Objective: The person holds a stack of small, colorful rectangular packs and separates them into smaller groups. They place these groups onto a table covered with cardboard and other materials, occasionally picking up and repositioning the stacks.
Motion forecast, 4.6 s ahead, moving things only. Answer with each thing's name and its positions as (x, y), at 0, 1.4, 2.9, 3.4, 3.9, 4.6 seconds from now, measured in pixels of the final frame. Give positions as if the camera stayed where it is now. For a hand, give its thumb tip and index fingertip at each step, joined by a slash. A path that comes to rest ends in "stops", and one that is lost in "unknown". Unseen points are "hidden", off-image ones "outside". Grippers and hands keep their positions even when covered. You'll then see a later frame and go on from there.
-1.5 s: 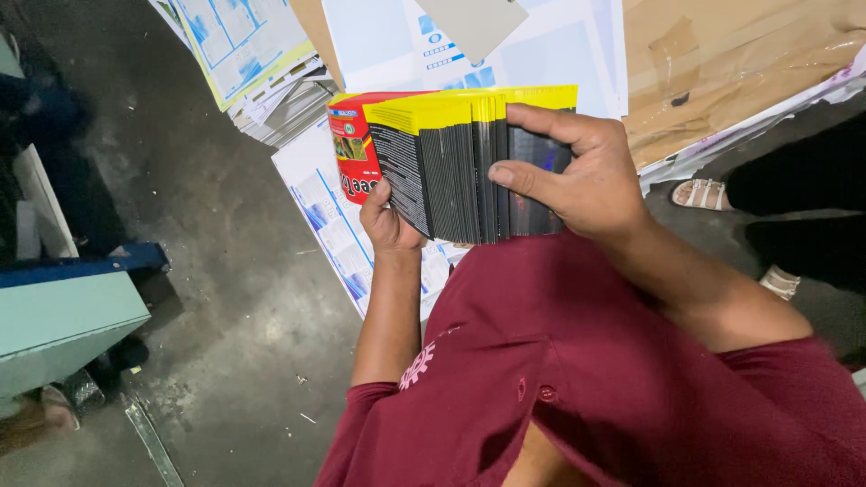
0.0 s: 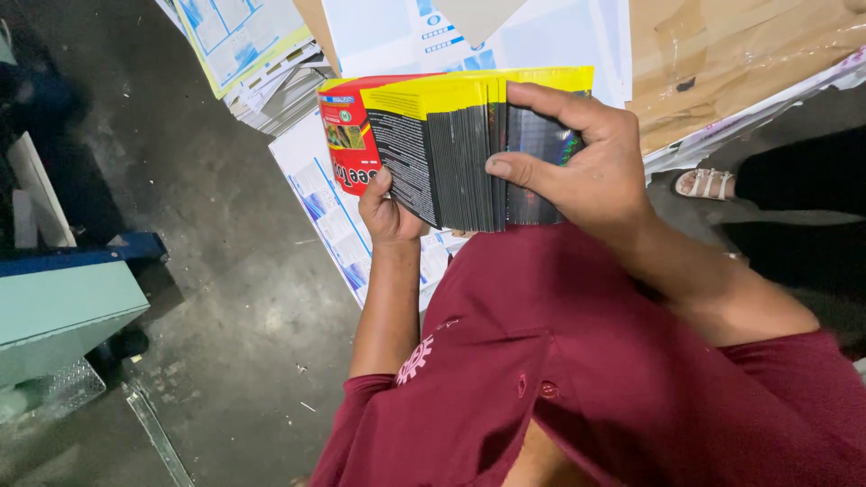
right hand: (494, 166)/(507, 95) (497, 184)/(513, 119) (497, 183)/(514, 124) (495, 184)/(515, 123) (499, 177)/(518, 116) (489, 189)/(507, 128)

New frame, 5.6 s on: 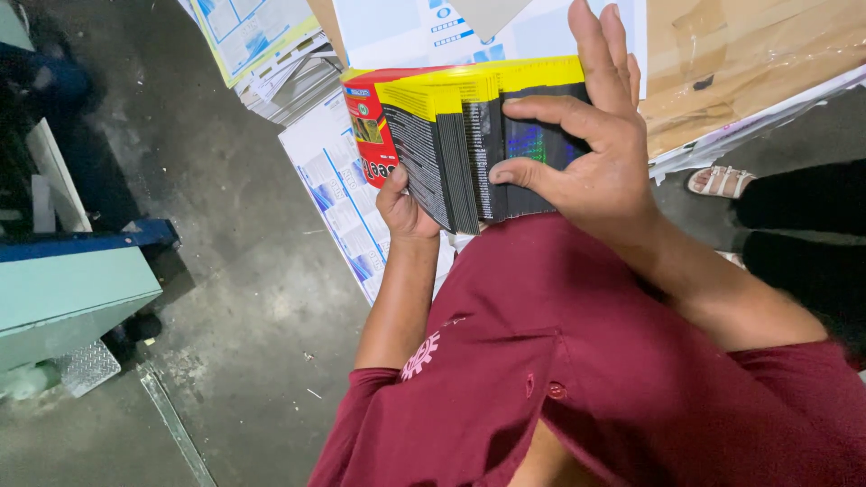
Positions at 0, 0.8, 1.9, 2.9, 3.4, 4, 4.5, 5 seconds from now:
stack of red, black and yellow SeeTop packs: (396, 141) (396, 141) (398, 144) (404, 145) (425, 128) (426, 149) (454, 152) (409, 158)
bundle of red, black and yellow SeeTop packs: hidden hidden hidden hidden hidden (564, 14) (553, 61) (551, 67)
left hand: (401, 169)/(417, 131) (404, 169)/(420, 132) (405, 172)/(421, 133) (428, 178)/(425, 127) (474, 179)/(465, 123) (473, 172)/(457, 138) (431, 171)/(399, 154) (436, 94)/outside
right hand: (496, 178)/(514, 113) (501, 178)/(522, 118) (502, 181)/(506, 129) (524, 151)/(544, 119) (567, 174)/(557, 139) (653, 75)/(655, 46) (643, 81)/(636, 49) (687, 81)/outside

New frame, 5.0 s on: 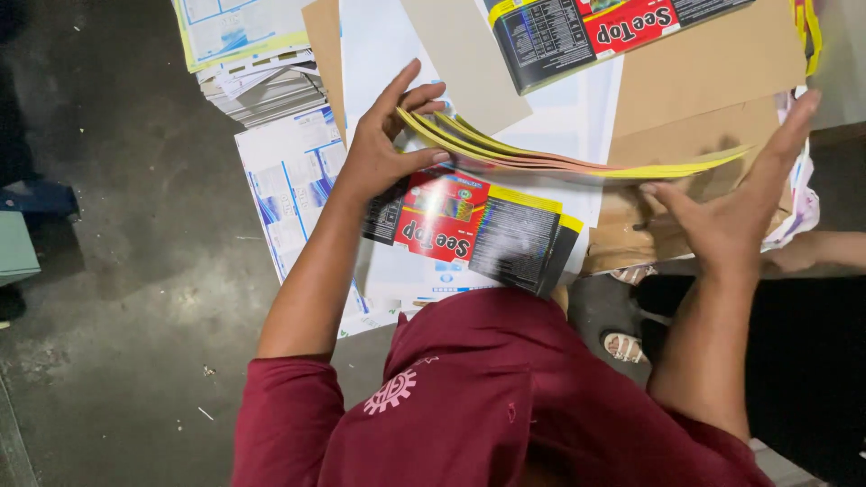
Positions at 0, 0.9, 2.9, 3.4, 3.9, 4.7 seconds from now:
bundle of red, black and yellow SeeTop packs: (541, 160) (466, 86) (412, 65) stops
left hand: (444, 161)/(409, 61) (379, 28)/(366, 11) (419, 68)/(413, 11) (488, 29)/outside (514, 19)/outside (507, 49)/outside
right hand: (641, 192)/(760, 117) (560, 149)/(564, 121) outside unknown

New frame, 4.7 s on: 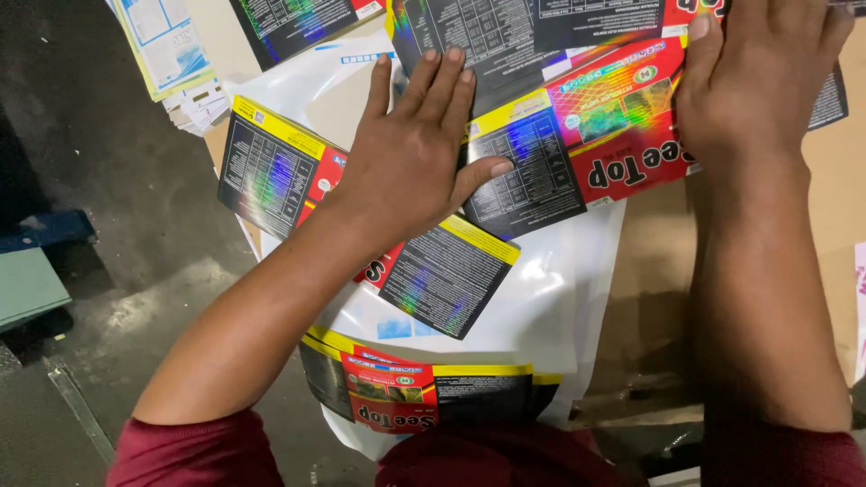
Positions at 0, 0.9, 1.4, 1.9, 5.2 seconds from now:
stack of red, black and yellow SeeTop packs: (392, 392) (392, 392) (392, 392) (382, 340) (392, 338)
thin bundle of shiny SeeTop packs: (622, 122) (622, 122) (622, 122) hidden outside
left hand: (502, 164)/(461, 75) (436, 179)/(357, 88) (182, 383)/(107, 359) (268, 320)/(262, 285) (352, 334)/(347, 322)
right hand: (718, 52)/(729, 9) (712, 65)/outside unknown

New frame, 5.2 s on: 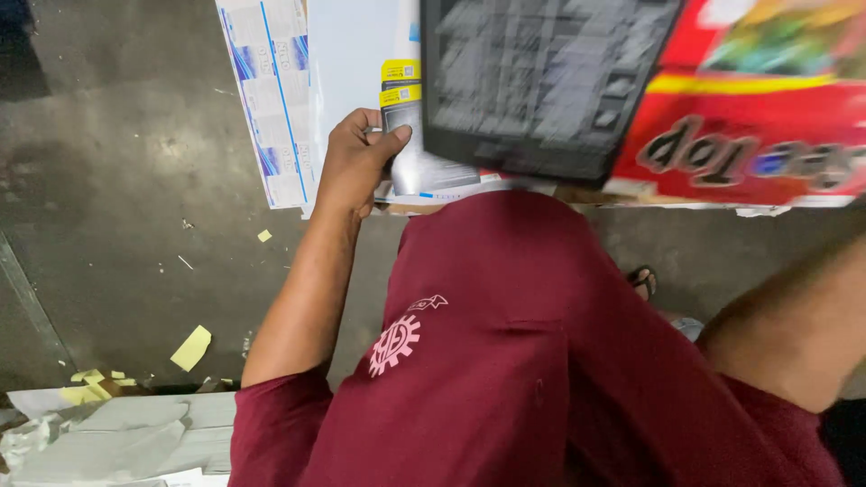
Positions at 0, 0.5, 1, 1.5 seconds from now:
stack of red, black and yellow SeeTop packs: (440, 156) (526, 137) (528, 117) (508, 144)
thin bundle of shiny SeeTop packs: (744, 95) (536, 138) hidden hidden
left hand: (406, 131)/(400, 122) (422, 162)/(414, 131) (389, 173)/(361, 148) (392, 205)/(346, 156)
right hand: (756, 84)/(770, 18) (639, 147)/(666, 101) (675, 136)/(729, 103) (609, 138)/(639, 76)

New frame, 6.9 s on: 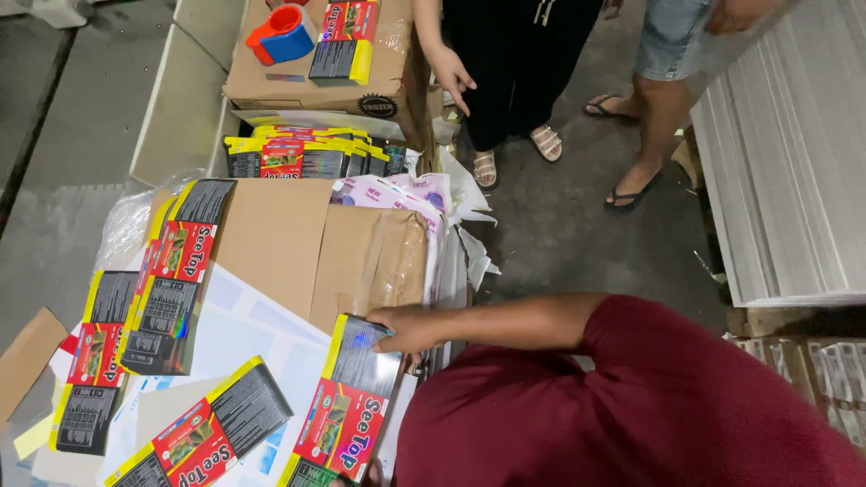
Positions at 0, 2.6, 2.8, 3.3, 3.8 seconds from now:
stack of red, black and yellow SeeTop packs: (344, 422) (289, 476) (267, 470) outside outside
right hand: (375, 348)/(371, 332) (319, 406)/(300, 388) (314, 373)/(310, 349) (305, 376)/(314, 375) (304, 393)/(294, 402)

